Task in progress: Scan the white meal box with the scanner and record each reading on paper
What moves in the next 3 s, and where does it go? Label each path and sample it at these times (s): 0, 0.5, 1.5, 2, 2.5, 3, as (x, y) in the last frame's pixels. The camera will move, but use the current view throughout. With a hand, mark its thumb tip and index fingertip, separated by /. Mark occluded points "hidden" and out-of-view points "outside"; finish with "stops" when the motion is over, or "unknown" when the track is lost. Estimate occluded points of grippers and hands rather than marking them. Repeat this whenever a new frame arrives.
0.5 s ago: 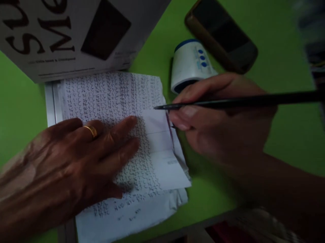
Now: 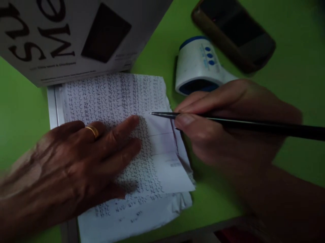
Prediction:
black pen: (239, 124) (237, 126) (242, 129) (239, 128) (247, 124) (243, 127)
right hand: (174, 114)/(181, 121) (172, 114)/(174, 123) (166, 117)/(171, 125) (170, 118)/(175, 127) (173, 116)/(177, 123) (170, 117)/(176, 126)

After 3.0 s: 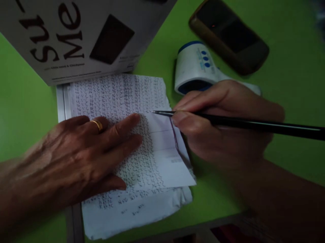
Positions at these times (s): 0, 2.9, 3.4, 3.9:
white Su-per Meal box: (90, 27) (90, 27) outside outside
black pen: (239, 123) (139, 149) (134, 152) (134, 152)
white and blue handheld scanner: (203, 70) (203, 70) (198, 79) hidden
left hand: (120, 170)/(136, 135) (131, 217)/(122, 145) unknown
right hand: (170, 114)/(176, 122) (154, 151)/(155, 147) (189, 97)/(192, 66) unknown

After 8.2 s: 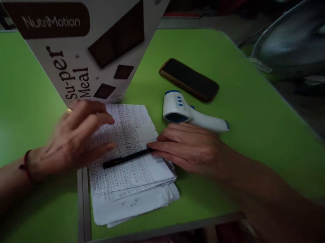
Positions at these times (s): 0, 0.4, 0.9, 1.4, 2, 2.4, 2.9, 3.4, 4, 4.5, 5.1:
black pen: (133, 157) (219, 86) (214, 127) (208, 127) (206, 128) (208, 127) (207, 128) (211, 127) (211, 126) (214, 126) (215, 125)
right hand: (152, 149)/(146, 148) (167, 126)/(169, 127) (156, 125)/(158, 129) (153, 126)/(154, 129) (151, 127)/(154, 132) (153, 125)/(155, 130) (154, 126)/(155, 131) (156, 124)/(158, 130) (157, 126)/(159, 131) (160, 124)/(161, 129) (161, 125)/(162, 129)

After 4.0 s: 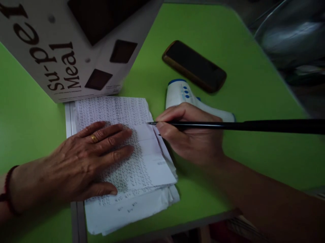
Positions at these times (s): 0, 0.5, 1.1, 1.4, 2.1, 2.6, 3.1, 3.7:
black pen: (233, 126) (235, 125) (237, 124) (236, 124) (242, 125) (252, 146) (243, 146) (242, 149)
right hand: (159, 123)/(162, 129) (162, 120)/(164, 127) (164, 121)/(165, 126) (160, 120)/(161, 126) (164, 120)/(166, 126) (174, 116)/(174, 113) (170, 118)/(170, 113) (169, 117)/(168, 112)

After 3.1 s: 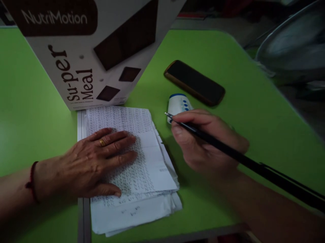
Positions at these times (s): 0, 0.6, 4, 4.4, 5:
white Su-per Meal box: (98, 46) (98, 46) (98, 53) (131, 75) (129, 77)
black pen: (236, 155) (237, 158) (110, 158) stops
white and blue handheld scanner: (182, 105) (182, 105) (186, 109) (166, 167) (146, 157)
right hand: (172, 128)/(171, 123) (170, 127)/(169, 122) (170, 126)/(179, 116) (160, 198)/(136, 172) (136, 194)/(139, 179)

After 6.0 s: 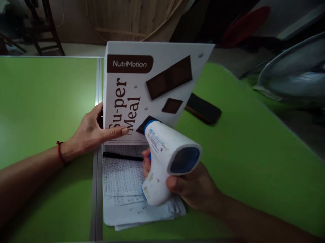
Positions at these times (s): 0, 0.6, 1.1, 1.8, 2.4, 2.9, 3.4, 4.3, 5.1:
white Su-per Meal box: (148, 92) (148, 92) (147, 93) (149, 93) (148, 92) (149, 89) (124, 67) stops
black pen: (127, 157) (127, 157) (127, 157) (127, 157) (127, 157) (127, 157) (127, 157) (151, 154) (235, 152)
white and blue handheld scanner: (165, 159) (164, 159) (164, 160) (164, 160) (163, 159) (164, 158) (180, 146) (203, 128) (203, 128)
left hand: (131, 134)/(121, 115) (131, 135)/(121, 116) (130, 135)/(120, 115) (130, 134)/(121, 114) (131, 133)/(122, 116) (130, 131)/(116, 110) (120, 113)/(107, 93) unknown
right hand: (164, 187)/(148, 167) (165, 189)/(151, 173) (165, 186)/(145, 159) (165, 187)/(146, 155) (166, 186)/(154, 176) (165, 187)/(149, 172) unknown

